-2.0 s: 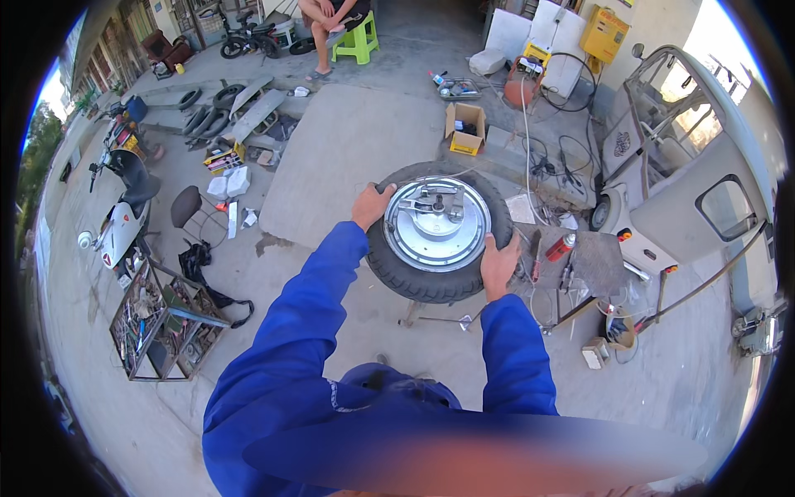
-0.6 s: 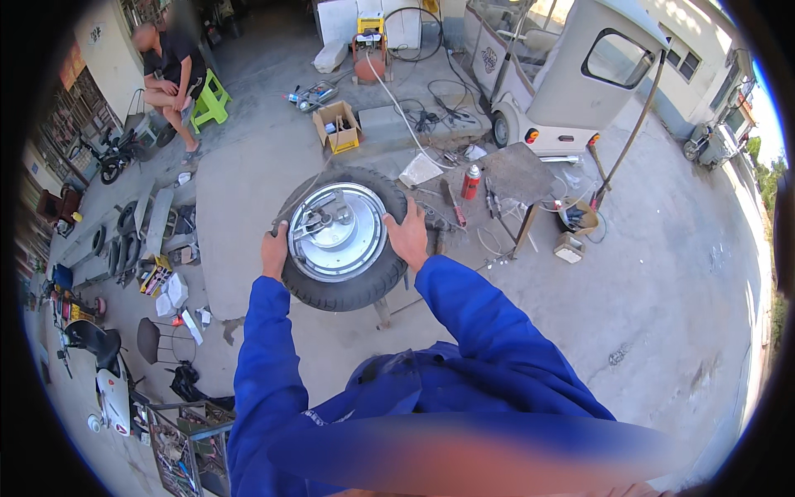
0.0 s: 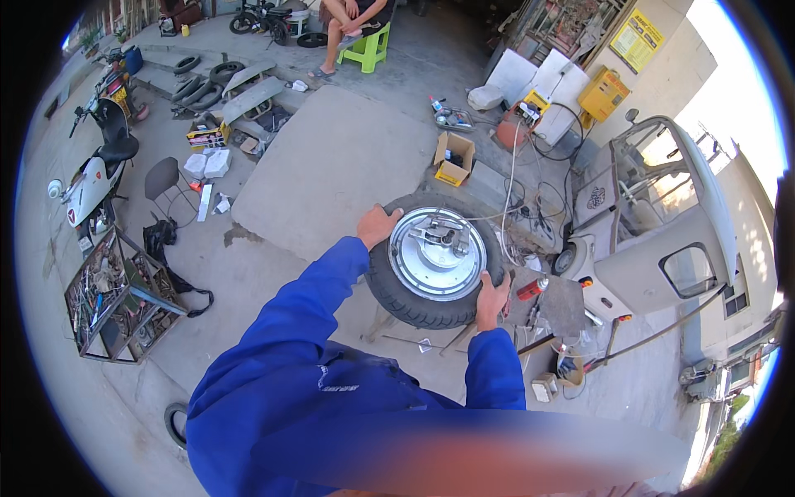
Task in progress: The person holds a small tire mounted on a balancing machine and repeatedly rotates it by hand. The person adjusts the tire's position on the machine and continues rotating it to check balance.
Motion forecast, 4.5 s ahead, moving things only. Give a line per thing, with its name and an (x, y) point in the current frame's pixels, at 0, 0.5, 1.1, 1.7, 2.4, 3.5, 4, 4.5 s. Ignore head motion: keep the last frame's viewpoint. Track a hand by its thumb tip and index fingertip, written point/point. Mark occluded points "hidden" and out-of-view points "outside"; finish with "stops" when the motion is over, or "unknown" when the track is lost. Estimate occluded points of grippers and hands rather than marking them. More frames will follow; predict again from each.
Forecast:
small black tire with silver hub motor: (436, 257) (438, 258) (437, 258) (432, 256) (420, 251) (415, 246) (413, 246) (420, 249)
left hand: (401, 211)/(379, 215) (404, 212)/(381, 214) (402, 209)/(380, 213) (397, 208)/(373, 211) (384, 198)/(362, 206) (376, 190)/(361, 198) (371, 190)/(353, 200) (382, 196)/(363, 207)

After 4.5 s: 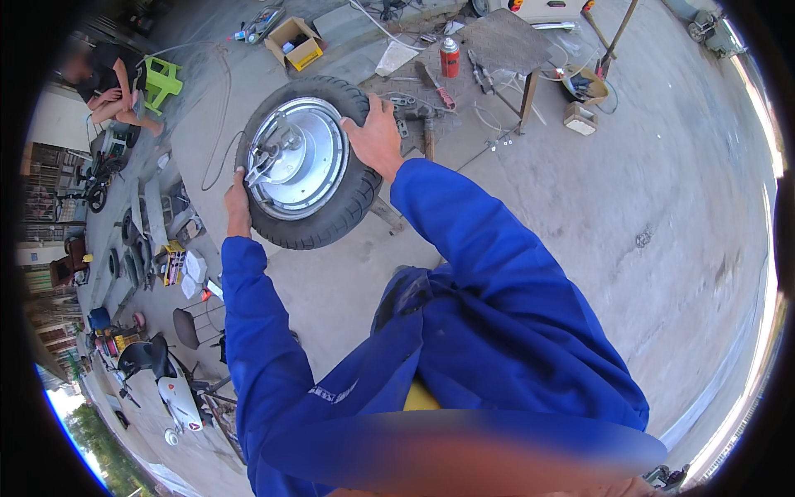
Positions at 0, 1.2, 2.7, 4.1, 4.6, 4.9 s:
small black tire with silver hub motor: (302, 160) (319, 152) stops
left hand: (239, 167)/(248, 183) (255, 158)/(259, 176) stops
right hand: (345, 123)/(372, 96) (363, 110)/(392, 87) stops

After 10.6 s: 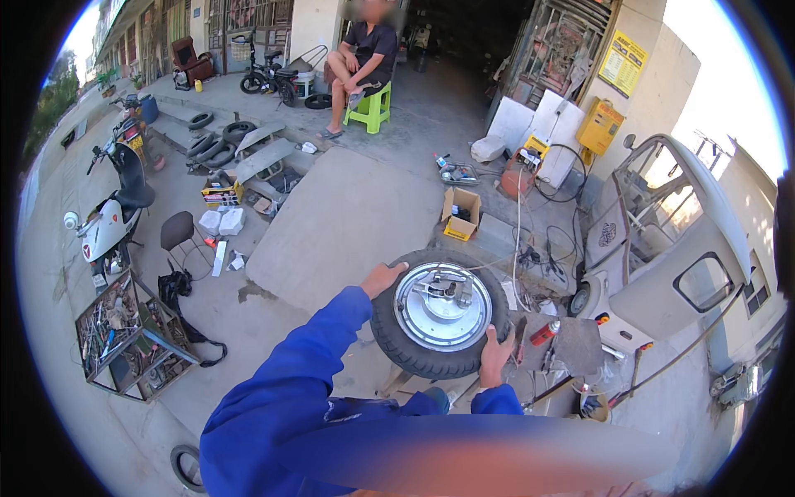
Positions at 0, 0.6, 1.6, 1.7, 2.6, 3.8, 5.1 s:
left hand: (405, 265)/(391, 276) (375, 291)/(376, 305) (389, 266)/(393, 282) (374, 281)/(383, 293) (422, 264)/(414, 271) (424, 251)/(422, 264) (399, 265)/(392, 279)
right hand: (491, 328)/(513, 330) (495, 318)/(508, 311) (475, 348)/(502, 348) (486, 333)/(503, 324) (488, 349)/(500, 355) (485, 351)/(499, 354) (482, 343)/(499, 351)

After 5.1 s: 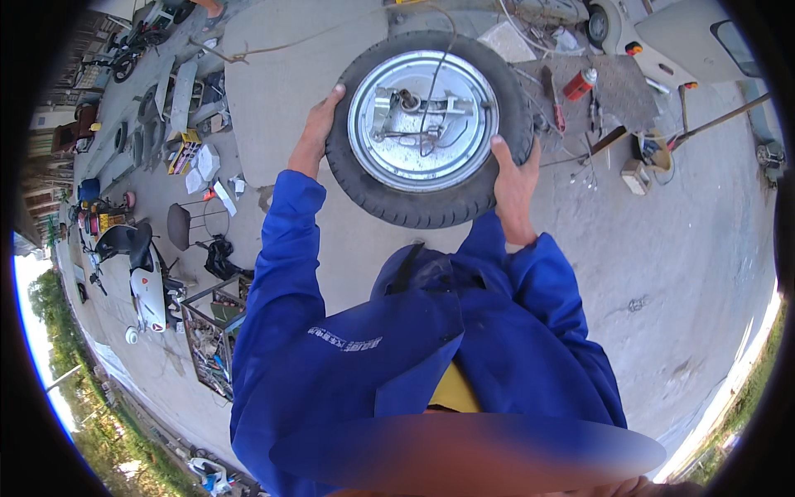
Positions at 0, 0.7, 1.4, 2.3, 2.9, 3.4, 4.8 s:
small black tire with silver hub motor: (425, 124) (422, 118) (425, 111) stops
left hand: (341, 90)/(350, 104) (333, 93)/(346, 107) (364, 169)/(366, 176) (340, 126)/(349, 135) (353, 76)/(364, 89) (361, 152)/(360, 167) (350, 136)/(338, 149)
right hand: (498, 137)/(527, 131) (499, 119)/(530, 113) (465, 46)/(463, 40) (502, 83)/(501, 74) (509, 123)/(532, 117) (486, 49)/(480, 50) (490, 57)/(504, 48)

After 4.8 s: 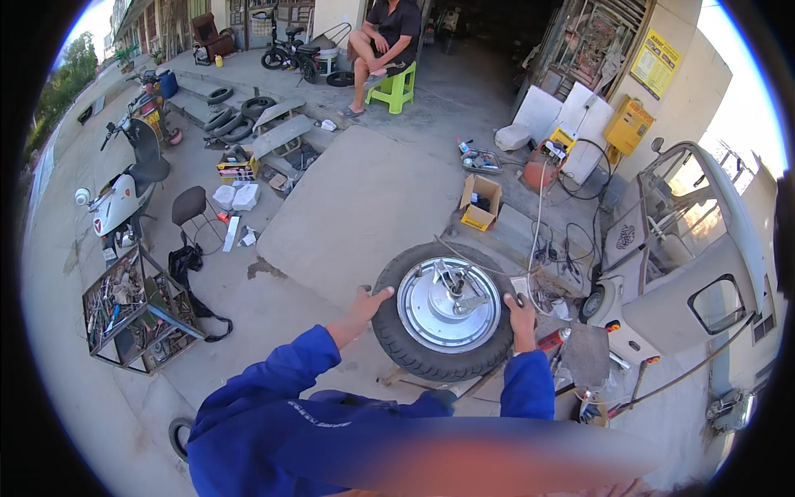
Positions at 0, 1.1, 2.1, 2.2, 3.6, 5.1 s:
left hand: (391, 288)/(368, 290) (401, 265)/(390, 276) (399, 267)/(386, 275) (409, 259)/(402, 270) (428, 256)/(417, 263) (381, 292)/(374, 303)
right hand: (507, 296)/(517, 295) (505, 310)/(515, 308) (504, 308)/(518, 307) (500, 321)/(519, 322) (506, 333)/(521, 338) (497, 292)/(509, 285)

